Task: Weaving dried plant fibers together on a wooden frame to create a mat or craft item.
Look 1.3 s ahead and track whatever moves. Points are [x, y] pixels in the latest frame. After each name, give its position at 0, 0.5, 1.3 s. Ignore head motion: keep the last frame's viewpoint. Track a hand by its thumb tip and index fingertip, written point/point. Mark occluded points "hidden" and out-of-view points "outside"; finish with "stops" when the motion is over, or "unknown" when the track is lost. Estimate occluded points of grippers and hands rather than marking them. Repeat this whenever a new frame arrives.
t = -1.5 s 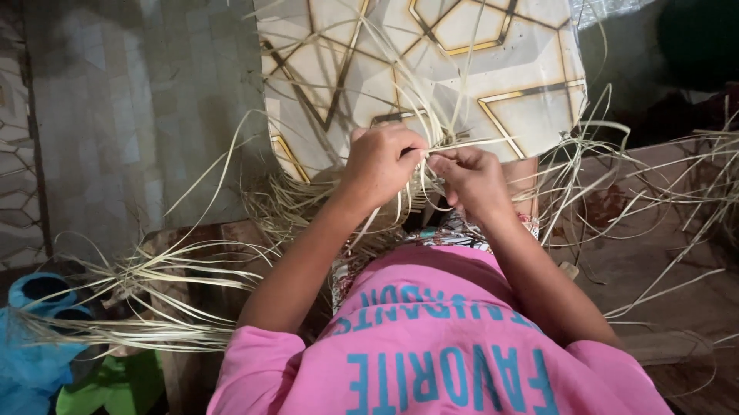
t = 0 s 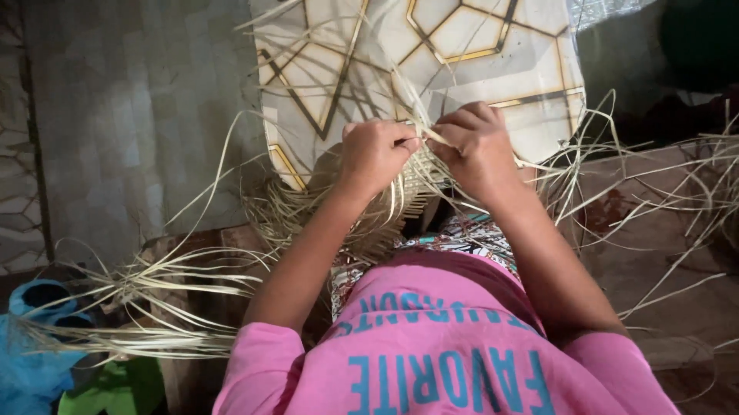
right hand: [431, 143]/[435, 132] [432, 145]/[439, 139] [424, 164]/[426, 156]

